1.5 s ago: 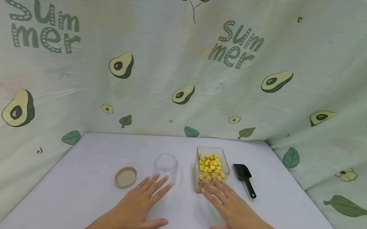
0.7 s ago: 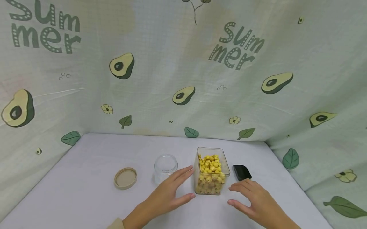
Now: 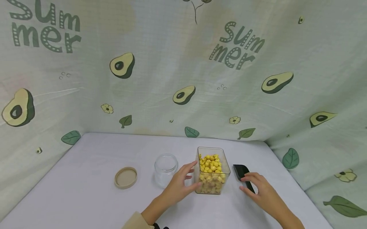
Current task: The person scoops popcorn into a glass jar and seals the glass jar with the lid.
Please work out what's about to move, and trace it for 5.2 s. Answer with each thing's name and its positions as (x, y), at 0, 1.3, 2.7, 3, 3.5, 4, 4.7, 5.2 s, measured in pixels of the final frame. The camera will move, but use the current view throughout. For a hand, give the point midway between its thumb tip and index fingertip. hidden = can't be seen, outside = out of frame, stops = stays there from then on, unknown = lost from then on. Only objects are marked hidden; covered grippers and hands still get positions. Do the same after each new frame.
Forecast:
black plastic scoop: (244, 175) (245, 177) (249, 171) (248, 166) (241, 160) (229, 159) (221, 163) (224, 161)
right hand: (243, 188) (254, 189) (256, 183) (256, 178) (251, 172) (241, 169) (235, 168) (239, 164)

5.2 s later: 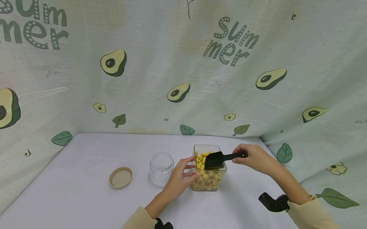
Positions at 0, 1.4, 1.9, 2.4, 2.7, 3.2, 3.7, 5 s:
right hand: (235, 162) (228, 150) (231, 153) (229, 152) (227, 154) (229, 159) (231, 163) (228, 166)

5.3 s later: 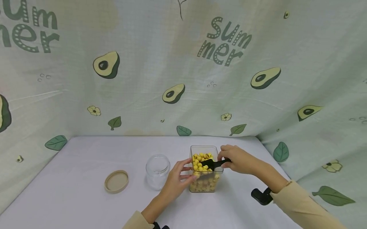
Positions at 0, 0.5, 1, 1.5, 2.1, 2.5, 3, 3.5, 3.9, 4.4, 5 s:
right hand: (223, 167) (222, 168) (222, 165) (223, 166) (223, 168) (221, 167) (223, 168) (226, 168) (227, 168) (229, 167) (234, 164)

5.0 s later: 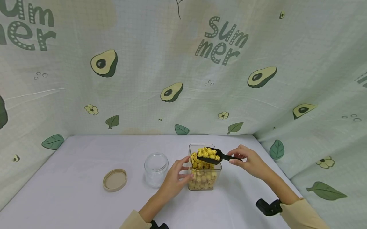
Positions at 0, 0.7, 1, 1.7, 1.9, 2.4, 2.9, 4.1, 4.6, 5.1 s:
black plastic scoop: (215, 156) (214, 156) (213, 155) (211, 154) (210, 154) (203, 151) (191, 150) (171, 155) (168, 155) (166, 156)
left hand: (192, 167) (177, 169) (156, 167) (146, 169) stops
right hand: (231, 161) (230, 161) (230, 160) (227, 159) (226, 159) (220, 155) (208, 153) (185, 156) (180, 154) (178, 154)

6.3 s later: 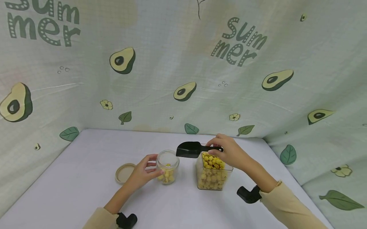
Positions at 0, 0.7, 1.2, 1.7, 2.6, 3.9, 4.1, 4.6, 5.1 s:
black plastic scoop: (194, 149) (208, 151) (215, 151) (221, 152) (229, 151) (229, 148) (229, 148) (227, 147) (223, 147)
left hand: (161, 166) (161, 166) (161, 165) (174, 160) (204, 166) stops
right hand: (209, 152) (224, 156) (232, 157) (238, 158) (246, 158) (244, 152) (244, 149) (242, 144) (232, 141)

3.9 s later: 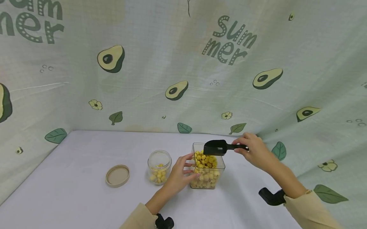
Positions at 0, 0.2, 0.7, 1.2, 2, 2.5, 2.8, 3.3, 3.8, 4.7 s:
black plastic scoop: (221, 148) (221, 147) (219, 146) (215, 146) (213, 148) (214, 151) (214, 150) (214, 154) (215, 156) (214, 158)
right hand: (236, 150) (236, 147) (233, 142) (224, 140) (221, 142) (220, 144) (219, 146) (220, 151) (222, 154) (225, 155)

